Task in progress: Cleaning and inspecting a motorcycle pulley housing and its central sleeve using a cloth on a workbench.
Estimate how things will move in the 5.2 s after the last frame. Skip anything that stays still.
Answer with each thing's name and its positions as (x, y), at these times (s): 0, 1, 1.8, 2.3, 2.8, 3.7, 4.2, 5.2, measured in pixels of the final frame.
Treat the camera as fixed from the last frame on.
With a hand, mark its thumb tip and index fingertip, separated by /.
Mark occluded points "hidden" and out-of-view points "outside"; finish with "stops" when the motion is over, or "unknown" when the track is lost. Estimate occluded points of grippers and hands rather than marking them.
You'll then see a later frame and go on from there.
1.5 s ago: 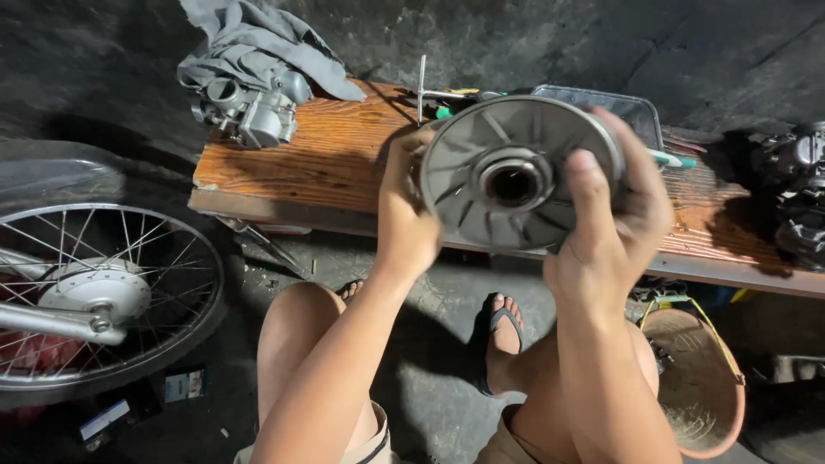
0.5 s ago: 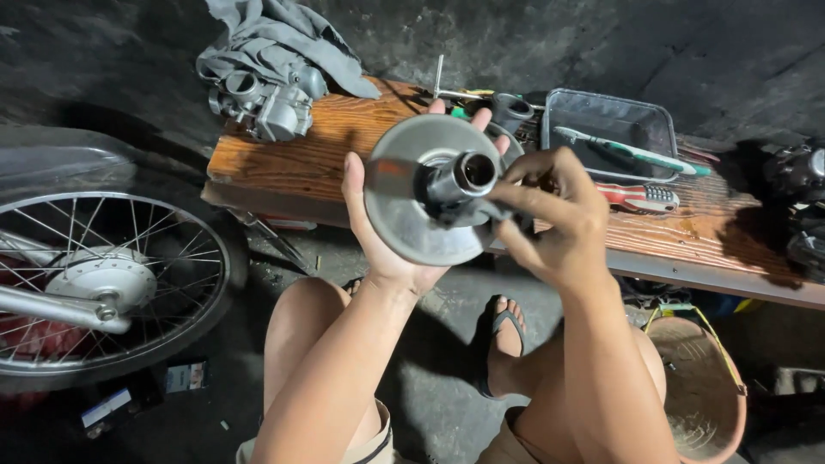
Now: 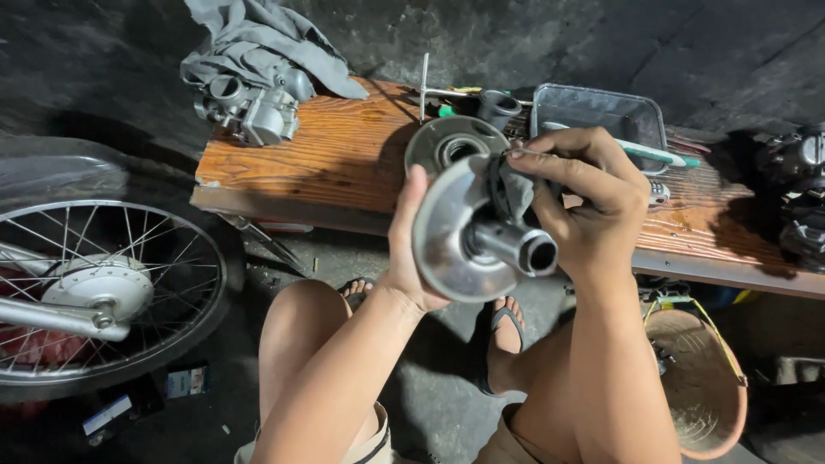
steel pulley half with long shaft: (474, 232) (426, 196) (497, 210) (498, 257) (439, 201) (416, 186) (444, 205) (428, 192)
small dark grey rag: (512, 188) (462, 255) (463, 258) (502, 235) (537, 224) (445, 242) (507, 155) (504, 234)
left hand: (415, 170)/(499, 175) (335, 177)/(416, 114) (427, 184)/(526, 157) (472, 199)/(528, 199) (362, 159)/(460, 107) (320, 166)/(409, 103) (341, 158)/(460, 120) (323, 158)/(438, 108)
right hand: (548, 173)/(515, 161) (474, 252)/(471, 217) (459, 253)/(468, 236) (528, 234)/(537, 205) (503, 232)/(506, 207) (462, 259)/(462, 235) (534, 182)/(514, 154) (520, 255)/(503, 239)

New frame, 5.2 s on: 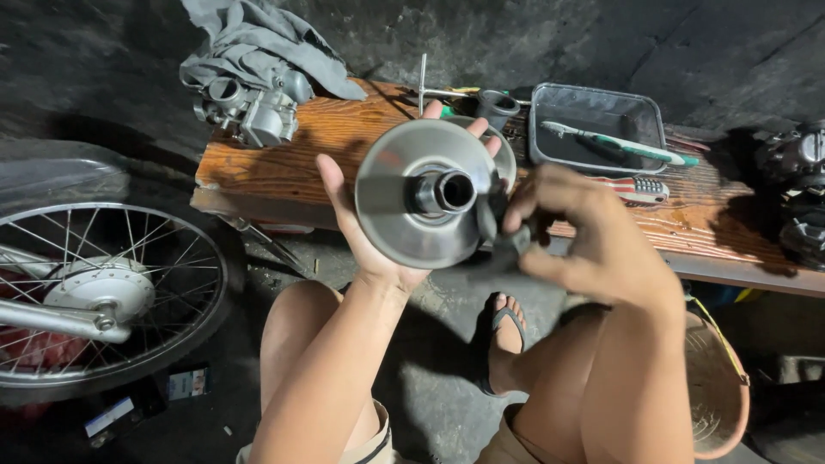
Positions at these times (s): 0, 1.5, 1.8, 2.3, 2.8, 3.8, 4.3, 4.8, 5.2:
steel pulley half with long shaft: (427, 193) (350, 175) (300, 192) (319, 190) (338, 189) (367, 175) (337, 174) stops
steel pulley half with wide slotted sleeve: (498, 155) (498, 155) (498, 155) (498, 155) (498, 155) (448, 161) (464, 132) (450, 120) (405, 133)
small dark grey rag: (503, 235) (485, 266) (409, 282) (403, 271) (403, 276) (475, 204) (506, 182) (522, 199) (492, 203)
left hand: (322, 160)/(437, 110) (259, 160)/(339, 95) (221, 175)/(286, 111) (295, 165)/(288, 124) (378, 172)/(341, 135) (401, 151)/(368, 127) (339, 142)/(331, 117) (404, 181)/(358, 114) (363, 184)/(316, 87)
right hand: (519, 255)/(503, 239) (475, 222)/(459, 250) (379, 217)/(382, 247) (380, 218)/(370, 226) (387, 221)/(377, 231) (451, 219)/(443, 161) (450, 187)/(476, 126) (533, 117)/(507, 116) (483, 134)/(475, 135)

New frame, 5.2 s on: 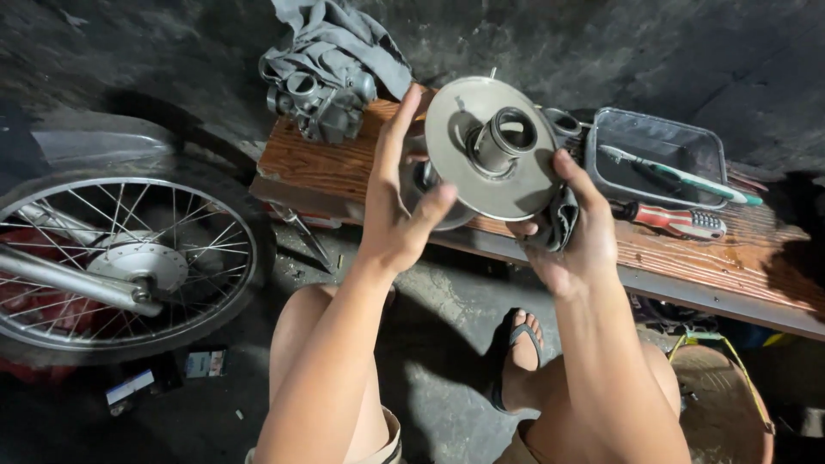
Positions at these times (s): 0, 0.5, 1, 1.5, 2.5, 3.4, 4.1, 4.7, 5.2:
steel pulley half with wide slotted sleeve: (494, 147) (508, 172) (524, 189) (510, 181) (475, 190) hidden hidden hidden hidden
small dark grey rag: (557, 222) (567, 250) (594, 221) (555, 241) hidden (564, 153) (439, 277) (553, 264) (552, 243)
left hand: (452, 192)/(411, 93) (513, 213)/(490, 140) (532, 219)/(514, 167) (529, 210)/(464, 136) (495, 196)/(414, 130) unknown
right hand: (557, 153)/(546, 153) (583, 165)/(574, 173) (675, 166)/(626, 129) (587, 188)/(562, 204) (549, 246)/(539, 188) (569, 179)/(583, 160) (463, 284)/(464, 284) (568, 179)/(569, 183) (567, 174)/(587, 195)

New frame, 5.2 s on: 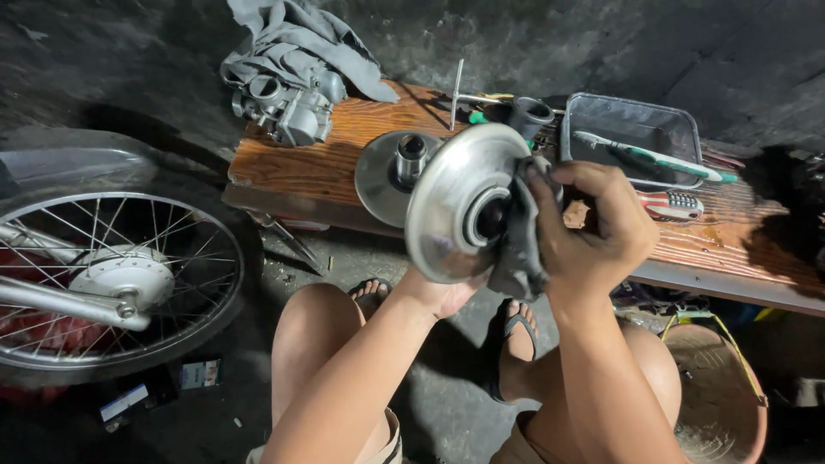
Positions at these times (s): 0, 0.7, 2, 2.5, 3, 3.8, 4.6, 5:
steel pulley half with wide slotted sleeve: hidden hidden (453, 174) (407, 156) (402, 150) (404, 169) (398, 187) (398, 187)
small dark grey rag: (522, 235) (440, 239) (536, 253) (477, 235) (475, 217) (468, 229) (489, 189) (450, 148)
right hand: (532, 164)/(553, 184) (467, 246)/(449, 254) (530, 178)/(502, 171) (470, 166)/(452, 148) (475, 155)/(476, 117) (461, 180)/(466, 137) (499, 178)/(482, 121) (488, 162)/(498, 141)

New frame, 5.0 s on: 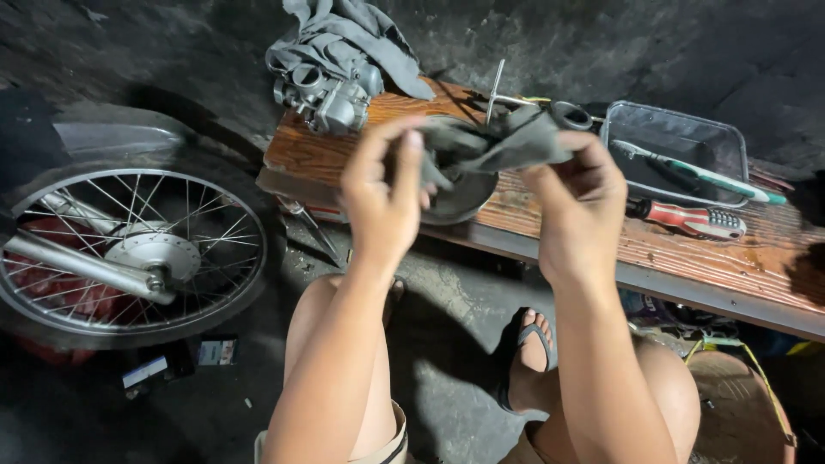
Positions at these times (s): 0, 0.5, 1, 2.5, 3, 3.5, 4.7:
steel pulley half with wide slotted sleeve: (454, 187) (451, 173) (448, 171) (449, 178) (448, 171) (448, 169) (451, 165)
small dark grey rag: (490, 146) (437, 147) (440, 168) (456, 135) (459, 139) (464, 150) (430, 167)
left hand: (425, 140)/(440, 122) (457, 179)/(424, 147) (409, 168)/(415, 152) (480, 113)/(453, 155) (426, 137)/(442, 120) (462, 182)/(462, 117) (441, 187)/(437, 118)
right hand: (526, 163)/(538, 141) (494, 192)/(473, 180) (483, 194)/(483, 163) (479, 196)/(500, 123) (466, 182)/(475, 174) (490, 197)/(470, 177) (464, 222)/(455, 194)

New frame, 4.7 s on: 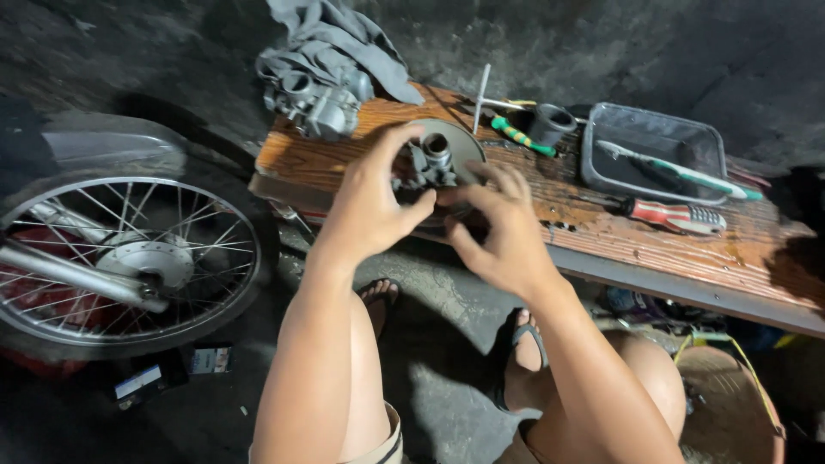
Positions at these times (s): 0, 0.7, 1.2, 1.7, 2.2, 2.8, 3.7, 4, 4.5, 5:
small dark grey rag: (415, 170) (396, 161) (300, 68) stops
small metal guide pin: hidden hidden hidden hidden hidden hidden (453, 188) (444, 180) (441, 175) (439, 174)
left hand: (427, 189)/(421, 122) (400, 167)/(401, 120) (355, 96)/(313, 47) (402, 121)/(389, 84) (445, 157)/(446, 119) (468, 151)/(488, 144) (447, 196)/(449, 189) (440, 189)/(439, 185) (436, 185)/(434, 182) (433, 182)/(432, 182)
right hand: (451, 223)/(441, 196) (445, 196)/(435, 185) (438, 197)/(426, 188) (475, 186)/(459, 171) (535, 198)/(536, 192) (550, 225)/(544, 216) (460, 185)/(462, 188) (450, 190)/(450, 183) (454, 186)/(448, 179) (444, 183)/(447, 180)

